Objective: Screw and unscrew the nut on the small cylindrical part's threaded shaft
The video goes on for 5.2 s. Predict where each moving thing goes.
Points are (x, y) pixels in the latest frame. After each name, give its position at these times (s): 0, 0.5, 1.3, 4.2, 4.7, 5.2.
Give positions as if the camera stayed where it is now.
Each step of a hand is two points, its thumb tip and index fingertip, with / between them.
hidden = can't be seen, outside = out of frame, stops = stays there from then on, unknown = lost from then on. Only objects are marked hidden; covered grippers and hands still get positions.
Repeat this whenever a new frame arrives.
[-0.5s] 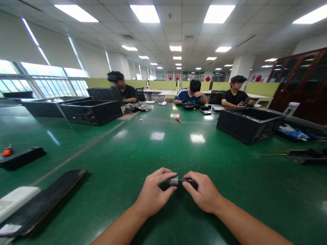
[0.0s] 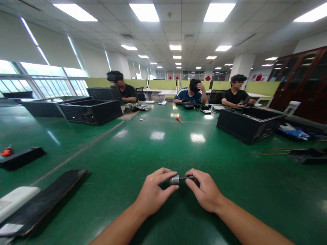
metal cylindrical part with shaft: (175, 180) (175, 178) (171, 173) (97, 188) (169, 164) (177, 181)
small dark coil-like nut: (189, 178) (190, 176) (199, 175) (93, 182) (167, 160) (185, 182)
left hand: (176, 186)/(180, 175) (176, 184)/(179, 174) (172, 176)/(174, 169) (103, 187)/(100, 185) (174, 172)/(172, 162) (179, 188)/(182, 175)
right hand: (187, 180)/(185, 181) (189, 179)/(187, 181) (196, 165)/(200, 181) (188, 180)/(178, 178) (190, 176)/(190, 160) (190, 187)/(185, 171)

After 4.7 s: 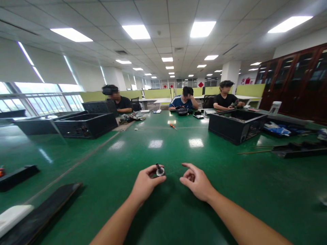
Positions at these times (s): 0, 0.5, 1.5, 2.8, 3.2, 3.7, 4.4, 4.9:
metal cylindrical part with shaft: (160, 171) (168, 188) (171, 191) (169, 189) (167, 187) (166, 185) (143, 169) (87, 195)
small dark coil-like nut: (158, 167) (176, 188) (180, 189) (182, 187) (183, 185) (184, 182) (185, 183) (181, 185)
left hand: (165, 179)/(164, 169) (170, 194)/(173, 181) (172, 196)/(175, 186) (170, 193)/(173, 183) (169, 191)/(171, 182) (167, 190)/(169, 180) (148, 170)/(145, 165) (98, 191)/(86, 180)
right hand: (180, 181)/(181, 167) (180, 192)/(176, 177) (179, 192)/(177, 192) (183, 191)/(180, 189) (183, 189)/(181, 187) (183, 186)/(182, 185) (183, 187)/(181, 186) (180, 190)/(178, 188)

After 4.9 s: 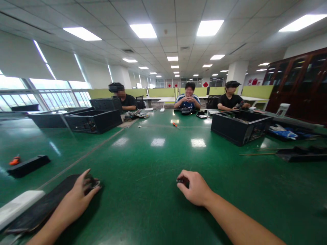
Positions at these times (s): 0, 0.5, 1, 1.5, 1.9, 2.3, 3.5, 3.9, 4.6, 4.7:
metal cylindrical part with shaft: (94, 184) (94, 185) (94, 187) (94, 187) (94, 187) (93, 184) (167, 181) stops
small dark coil-like nut: (181, 180) (172, 181) (165, 171) (88, 174) (88, 180) (89, 180) (175, 182) (177, 183) stops
left hand: (103, 181)/(93, 170) (131, 172)/(125, 155) (165, 176)/(165, 172) (89, 176)/(88, 172) (93, 179)/(89, 174) (101, 182)/(95, 177) (168, 185)/(173, 175) (170, 187)/(173, 179) stops
right hand: (180, 185)/(178, 183) (171, 180)/(167, 185) (176, 175)/(170, 188) (177, 173)/(171, 183) (177, 176)/(170, 183) (177, 176)/(170, 179) (175, 188)/(174, 172) (175, 183)/(174, 185) stops

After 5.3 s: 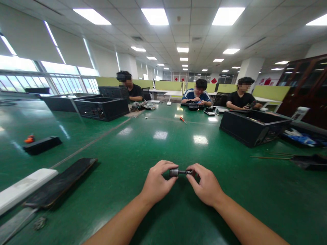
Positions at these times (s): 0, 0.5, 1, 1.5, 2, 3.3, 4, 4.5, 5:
metal cylindrical part with shaft: (175, 172) (174, 172) (151, 155) (106, 170) (109, 170) (109, 170) (173, 167) (177, 177) (176, 179)
small dark coil-like nut: (190, 172) (192, 172) (195, 168) (193, 169) (187, 182) (104, 161) (178, 165) (185, 179) (186, 180)
left hand: (175, 176)/(179, 168) (175, 176)/(178, 168) (156, 157)/(154, 152) (110, 170)/(105, 157) (187, 193)/(194, 178) (109, 165)/(104, 162) (172, 172)/(175, 163) (177, 181)/(182, 174) (178, 185)/(183, 176)
right hand: (189, 176)/(186, 173) (192, 175)/(189, 173) (194, 171)/(192, 169) (191, 172)/(189, 168) (186, 185)/(184, 188) (187, 176)/(182, 177) (189, 177)/(189, 161) (184, 187)/(182, 179) (184, 184)/(183, 183)

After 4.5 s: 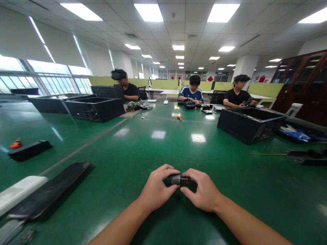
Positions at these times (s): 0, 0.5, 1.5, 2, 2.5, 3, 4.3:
small dark coil-like nut: (185, 181) (185, 182) (187, 181) (188, 180) (189, 179) (191, 177) (191, 175)
right hand: (184, 189)/(181, 181) (183, 186)/(182, 185) (186, 185)/(184, 183) (186, 182)/(185, 182) (188, 183)/(186, 181) (189, 181)/(188, 179) (189, 178)/(187, 177)

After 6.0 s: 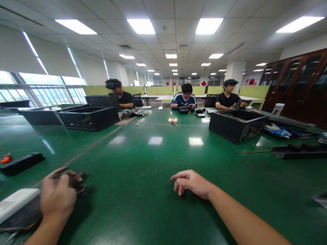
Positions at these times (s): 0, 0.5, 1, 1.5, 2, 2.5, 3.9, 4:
metal cylindrical part with shaft: (82, 190) (82, 190) (107, 175) (133, 160) (170, 183) (172, 187) (170, 183) (170, 183)
small dark coil-like nut: (75, 178) (81, 177) (105, 166) (130, 154) (178, 183) (180, 187) (184, 183) (185, 183)
left hand: (72, 172)/(71, 169) (80, 176)/(81, 168) unknown
right hand: (175, 182)/(170, 182) (174, 185)/(170, 183) (174, 187)/(169, 184) (179, 175)/(178, 159) (182, 192)/(176, 173) (178, 185)/(182, 196) (182, 185)/(182, 187) (182, 186)/(182, 186)

